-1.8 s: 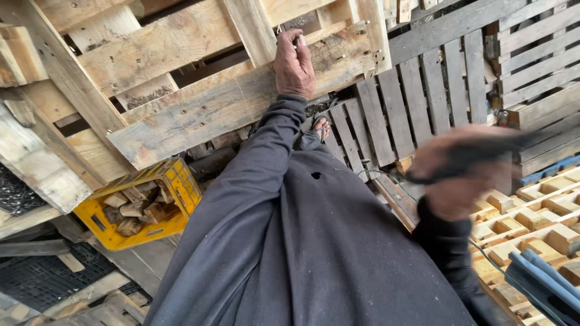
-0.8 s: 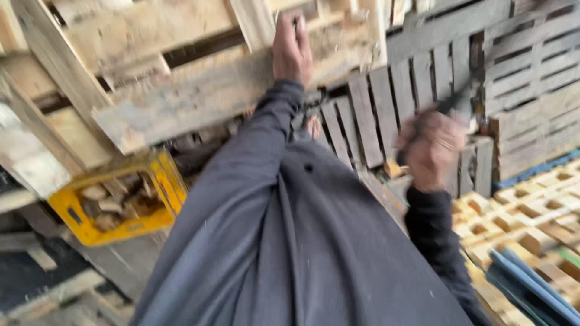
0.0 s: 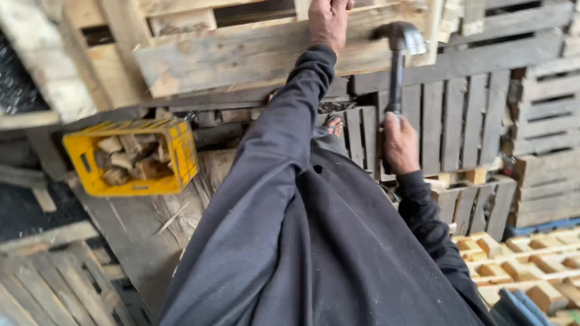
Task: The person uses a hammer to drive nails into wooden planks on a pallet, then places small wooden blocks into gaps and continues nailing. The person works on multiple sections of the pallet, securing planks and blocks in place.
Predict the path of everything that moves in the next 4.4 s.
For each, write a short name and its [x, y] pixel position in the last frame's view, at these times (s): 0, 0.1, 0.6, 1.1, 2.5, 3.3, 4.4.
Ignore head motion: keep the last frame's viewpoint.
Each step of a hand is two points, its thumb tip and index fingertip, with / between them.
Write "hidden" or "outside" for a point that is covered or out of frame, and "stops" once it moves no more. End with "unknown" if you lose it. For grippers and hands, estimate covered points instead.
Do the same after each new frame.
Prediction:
claw hammer with black grip: [397, 80] [395, 87] outside outside hidden hidden hidden
right hand: [387, 115]/[382, 126] [386, 118]/[384, 127] [346, 23]/[357, 5] [342, 1]/outside [288, 70]/[291, 52] [291, 75]/[296, 49] [373, 2]/outside

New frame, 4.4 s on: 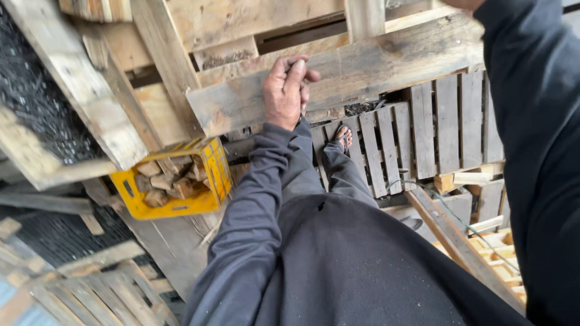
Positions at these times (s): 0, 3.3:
weathered grey wooden plank: [335, 76] [341, 65]
left hand: [299, 63]/[306, 61] [335, 98]/[314, 73]

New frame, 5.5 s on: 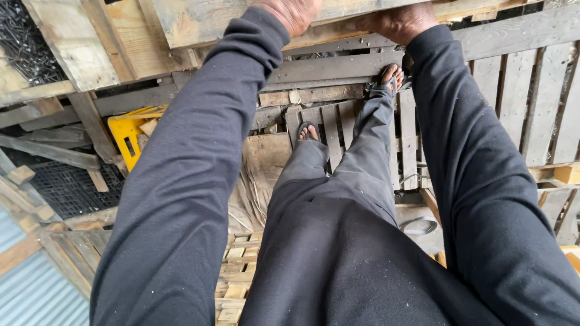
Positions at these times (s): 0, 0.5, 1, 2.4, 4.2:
claw hammer with black grip: hidden hidden hidden outside [416, 26]
weathered grey wooden plank: [344, 7] outside outside outside outside
right hand: [348, 28]/[353, 4] [435, 14]/outside outside [467, 83]/[478, 71] [419, 94]/[429, 95]

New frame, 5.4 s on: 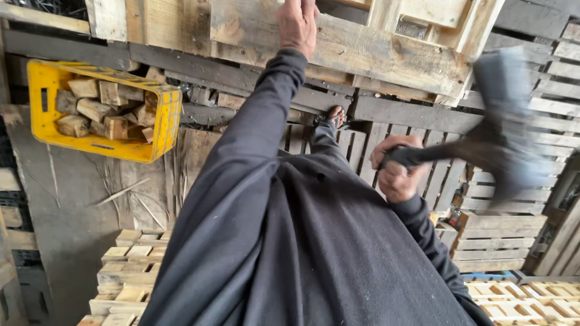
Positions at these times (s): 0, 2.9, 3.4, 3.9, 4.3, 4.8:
claw hammer with black grip: [453, 150] outside stops
weathered grey wooden plank: [340, 45] [340, 45] [350, 48] [333, 53] stops
left hand: outside [219, 17]/[210, 21] unknown
right hand: [390, 158]/[386, 148] [300, 98]/[297, 79] [278, 60]/[259, 49] [279, 64]/[259, 56] stops

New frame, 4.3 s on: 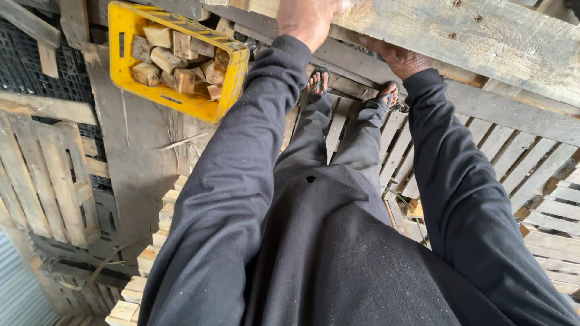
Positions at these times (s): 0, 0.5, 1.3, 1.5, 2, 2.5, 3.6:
claw hammer with black grip: outside outside outside outside outside outside [431, 108]
weathered grey wooden plank: [476, 38] [475, 41] [499, 42] [514, 38] stops
handful of dark nails: hidden hidden outside [288, 46] [358, 58] [346, 16] outside
left hand: [347, 1]/[329, 6] [343, 1]/[330, 9] [332, 1]/outside [285, 26]/[291, 19] [343, 41]/[349, 35] [347, 12]/[341, 10] [383, 12]/[377, 15]
right hand: [381, 35]/[358, 26] [384, 33]/[359, 27] [365, 51]/[374, 37] [394, 120]/[392, 103] [535, 4]/outside [574, 44]/outside [404, 143]/[400, 143]

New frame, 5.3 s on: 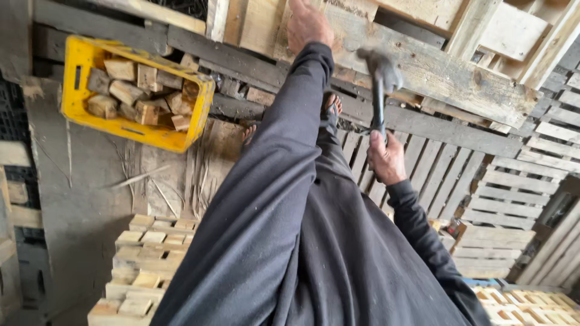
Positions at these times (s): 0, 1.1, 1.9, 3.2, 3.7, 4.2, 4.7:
claw hammer with black grip: [379, 107] [374, 108] [377, 102] [367, 110] [365, 81] [380, 82] [382, 96]
left hand: outside outside outside [336, 29]/[336, 24] [340, 28]/[343, 23] [299, 12]/[298, 14] [300, 17]/[299, 19]
right hand: [379, 133]/[375, 137] [373, 129]/[372, 140] [370, 136]/[367, 145] [361, 137]/[356, 145] [367, 121]/[364, 131] [395, 110]/[388, 119] [408, 100]/[395, 111]

